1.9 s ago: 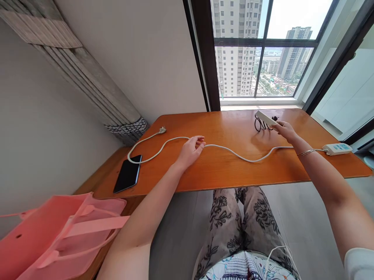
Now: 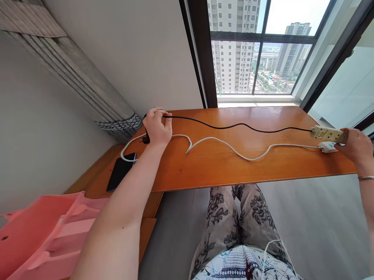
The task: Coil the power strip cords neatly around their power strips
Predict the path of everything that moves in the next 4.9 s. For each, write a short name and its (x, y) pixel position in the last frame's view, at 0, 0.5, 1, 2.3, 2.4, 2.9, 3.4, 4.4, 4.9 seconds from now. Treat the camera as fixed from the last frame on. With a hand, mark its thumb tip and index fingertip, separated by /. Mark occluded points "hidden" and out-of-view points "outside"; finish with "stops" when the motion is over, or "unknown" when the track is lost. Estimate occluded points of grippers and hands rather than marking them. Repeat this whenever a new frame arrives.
white power strip with blue sockets and white cord: (328, 147) (328, 147) (328, 147) (310, 149) (306, 150) (280, 150) (277, 153) (231, 166) (224, 149)
beige power strip with black cord: (329, 135) (343, 156) (339, 155) (348, 158) (302, 159) (278, 161) (275, 163) (214, 181) (208, 177)
left hand: (170, 117)/(171, 117) (192, 148)/(194, 143) (191, 148)/(192, 142) (201, 127)/(198, 131) (216, 134)/(214, 139) (254, 153)/(244, 129) (261, 146)/(257, 147) (222, 143)/(218, 146) (199, 122)/(199, 131)
right hand: (335, 140)/(339, 130) (358, 160)/(349, 152) (346, 142)/(339, 140) (272, 85)/(283, 93) (283, 48)/(294, 60) outside/(280, 10) outside (298, 93)/(300, 94) (279, 128)/(282, 123)

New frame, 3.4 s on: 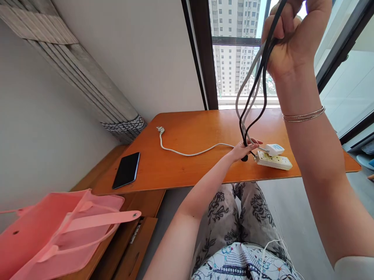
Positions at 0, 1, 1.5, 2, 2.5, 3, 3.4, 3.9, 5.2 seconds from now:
white power strip with blue sockets and white cord: (273, 149) (231, 163) (225, 146) (220, 143) (221, 140) hidden hidden hidden hidden
beige power strip with black cord: (273, 161) (215, 179) (210, 175) (201, 173) (218, 158) (234, 151) (244, 159) (246, 160) (247, 161)
left hand: (260, 145)/(257, 147) (223, 142)/(219, 145) (202, 122)/(202, 130) (198, 117)/(198, 126) (200, 114)/(199, 121) (220, 117)/(220, 126) (212, 127)/(234, 137) (244, 129)/(239, 138) (228, 121)/(241, 136)
right hand: outside/(290, 12) (296, 95)/(297, 96) (278, 129)/(281, 124) (283, 136)/(278, 136) (268, 154)/(272, 151) (255, 159)/(265, 161) (221, 117)/(241, 135) (233, 87)/(226, 110) (247, 136)/(239, 119)

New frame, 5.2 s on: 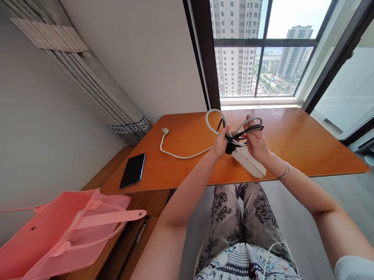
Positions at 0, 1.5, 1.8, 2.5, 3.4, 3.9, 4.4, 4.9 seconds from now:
white power strip with blue sockets and white cord: hidden hidden hidden hidden (242, 161) (230, 152) (228, 153) (244, 134)
beige power strip with black cord: (249, 162) (256, 165) (258, 169) (254, 178) (265, 162) (254, 156) (251, 154) (264, 147)
left hand: (230, 122)/(243, 137) (232, 129)/(236, 132) (248, 132)/(249, 120) (242, 127)/(246, 126) (256, 139)/(258, 134) (244, 134)/(239, 124) (246, 128)/(239, 118) (208, 146)/(211, 136)
right hand: (249, 136)/(241, 119) (239, 136)/(233, 131) unknown

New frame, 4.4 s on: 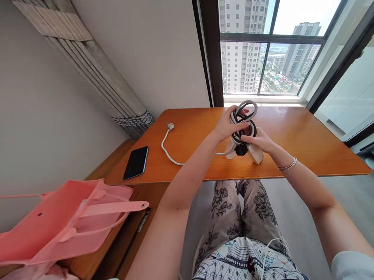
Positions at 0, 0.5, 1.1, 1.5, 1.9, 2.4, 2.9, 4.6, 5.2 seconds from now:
white power strip with blue sockets and white cord: (231, 149) (247, 131) (245, 144) hidden hidden hidden (251, 148) hidden (190, 135)
beige power strip with black cord: (255, 152) (267, 144) (269, 152) (263, 153) (258, 154) (251, 147) (245, 144) (226, 135) (183, 129)
left hand: (251, 124)/(244, 114) (211, 142)/(213, 132) (196, 129)/(187, 128) (242, 129)/(245, 124) (245, 143)/(248, 129) (238, 123)/(232, 123) (234, 119)/(228, 120) (223, 155)/(216, 131) (186, 143)/(173, 123)
right hand: (239, 137)/(235, 131) (260, 120)/(261, 117) (258, 131)/(256, 125) (239, 140)/(244, 124) (239, 138)/(243, 127) (253, 135)/(253, 138) (245, 144)/(248, 138) (220, 133)/(218, 135) (224, 145)/(224, 143)

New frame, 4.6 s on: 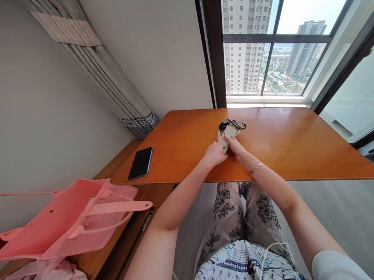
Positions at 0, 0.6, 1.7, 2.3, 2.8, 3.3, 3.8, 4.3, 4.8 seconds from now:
white power strip with blue sockets and white cord: hidden (193, 136) (182, 137) (188, 134) stops
beige power strip with black cord: (228, 136) (186, 130) (179, 133) stops
left hand: (225, 156)/(219, 132) (189, 144)/(177, 124) (211, 141)/(198, 127) (228, 143)/(231, 139) (227, 144)/(230, 141) stops
right hand: (222, 134)/(221, 136) (226, 146)/(226, 144) (236, 141)/(235, 141) (236, 140)/(234, 147) (234, 150)/(232, 151) (234, 153)/(231, 154) stops

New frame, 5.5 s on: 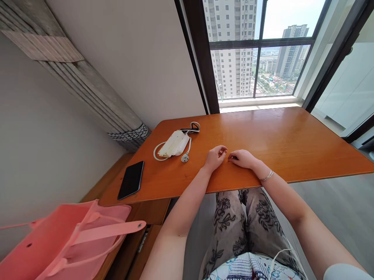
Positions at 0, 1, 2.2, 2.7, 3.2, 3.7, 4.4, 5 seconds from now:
white power strip with blue sockets and white cord: (181, 145) (181, 145) hidden (202, 141) (214, 161) (211, 164) hidden hidden
beige power strip with black cord: (171, 144) (171, 144) hidden (196, 140) (227, 151) (226, 156) (221, 156) (220, 146)
right hand: (230, 160)/(228, 160) (244, 149)/(242, 151) (244, 152)/(241, 153) (244, 147)/(242, 142) (248, 144)/(245, 132) (250, 139)/(247, 129) (249, 140)/(249, 140) (248, 138)/(250, 135)

